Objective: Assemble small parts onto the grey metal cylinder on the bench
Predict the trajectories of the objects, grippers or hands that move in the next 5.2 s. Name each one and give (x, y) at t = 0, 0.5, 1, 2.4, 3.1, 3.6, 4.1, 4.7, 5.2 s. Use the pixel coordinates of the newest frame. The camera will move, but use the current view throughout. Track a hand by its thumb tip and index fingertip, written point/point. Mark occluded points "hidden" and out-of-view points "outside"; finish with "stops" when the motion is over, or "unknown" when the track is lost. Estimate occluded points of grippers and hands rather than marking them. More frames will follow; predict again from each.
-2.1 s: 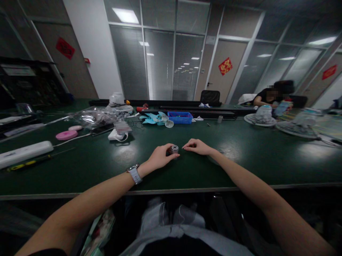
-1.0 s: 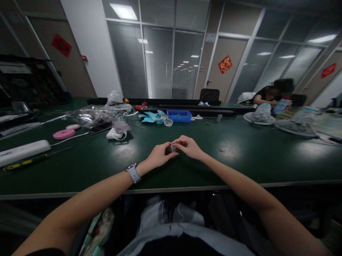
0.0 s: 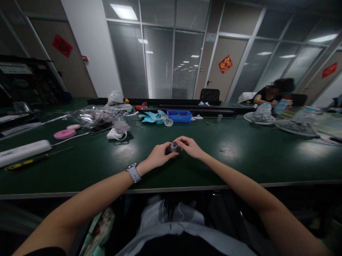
right hand: (176, 142)/(174, 144) (175, 142)/(173, 142) (183, 152)/(181, 150) (173, 146)/(173, 145) (181, 158)/(177, 151) (177, 143)/(175, 141) (177, 139)/(174, 144) (174, 144)/(173, 144) (179, 143)/(178, 142)

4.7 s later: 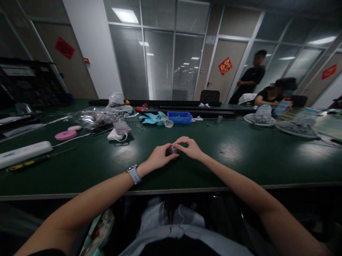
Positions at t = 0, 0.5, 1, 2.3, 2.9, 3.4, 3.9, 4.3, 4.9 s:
right hand: (175, 146)/(173, 146) (180, 144)/(178, 144) (184, 155)/(182, 153) (177, 142)/(175, 141) (182, 157)/(180, 153) (174, 146)/(172, 145) (178, 140)/(176, 142) (174, 148)/(172, 146) (183, 155)/(179, 152)

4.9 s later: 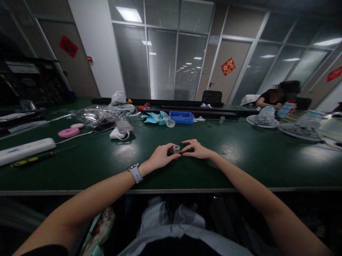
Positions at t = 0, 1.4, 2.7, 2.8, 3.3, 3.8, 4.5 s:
left hand: (180, 155)/(178, 149) (180, 156)/(177, 149) (175, 142)/(172, 139) (173, 141)/(169, 138) (171, 152)/(169, 142) (177, 144)/(174, 135) (175, 144)/(175, 136)
right hand: (184, 155)/(181, 152) (174, 146)/(174, 146) (174, 157)/(173, 149) stops

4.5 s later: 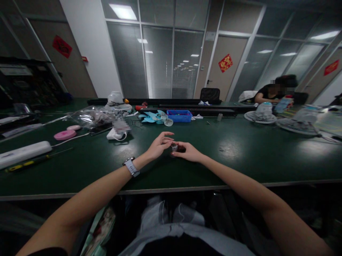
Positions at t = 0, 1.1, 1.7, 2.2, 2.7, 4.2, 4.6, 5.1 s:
left hand: (172, 142)/(173, 135) (168, 150)/(167, 145) (170, 140)/(168, 135) (175, 144)/(174, 138) (173, 146)/(179, 142) (170, 141)/(164, 137) (166, 155)/(160, 147) (173, 142)/(163, 140)

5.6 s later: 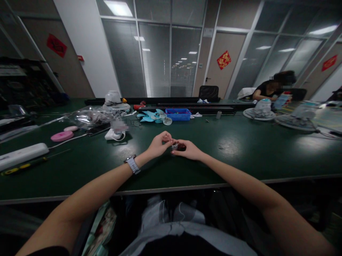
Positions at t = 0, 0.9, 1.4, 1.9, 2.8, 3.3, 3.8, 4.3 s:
left hand: (175, 141)/(171, 141) (175, 142)/(170, 139) (175, 140)/(175, 140) (173, 138)/(168, 137) (173, 142)/(169, 139) (175, 142)/(172, 138) (175, 145)/(172, 136) (177, 153)/(173, 138)
right hand: (173, 154)/(171, 146) (173, 154)/(171, 146) (173, 154)/(171, 146) (173, 154)/(171, 146) (173, 154)/(171, 145) (173, 155)/(171, 147) (174, 151)/(171, 142) (175, 146)/(175, 143)

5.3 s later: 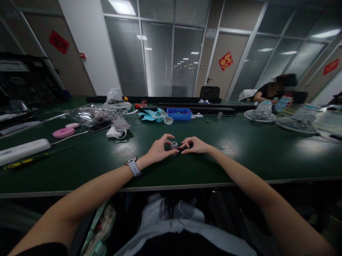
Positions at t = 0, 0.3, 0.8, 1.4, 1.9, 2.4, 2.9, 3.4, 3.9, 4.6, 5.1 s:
right hand: (184, 154)/(190, 148) (181, 140)/(190, 139) (174, 143)/(181, 142) (175, 143)/(178, 137) (184, 153)/(185, 149) (180, 142)/(182, 136) (175, 144)/(177, 139) (176, 144)/(178, 136) (182, 146)/(180, 137) (181, 139)/(180, 131) (177, 139)/(177, 134)

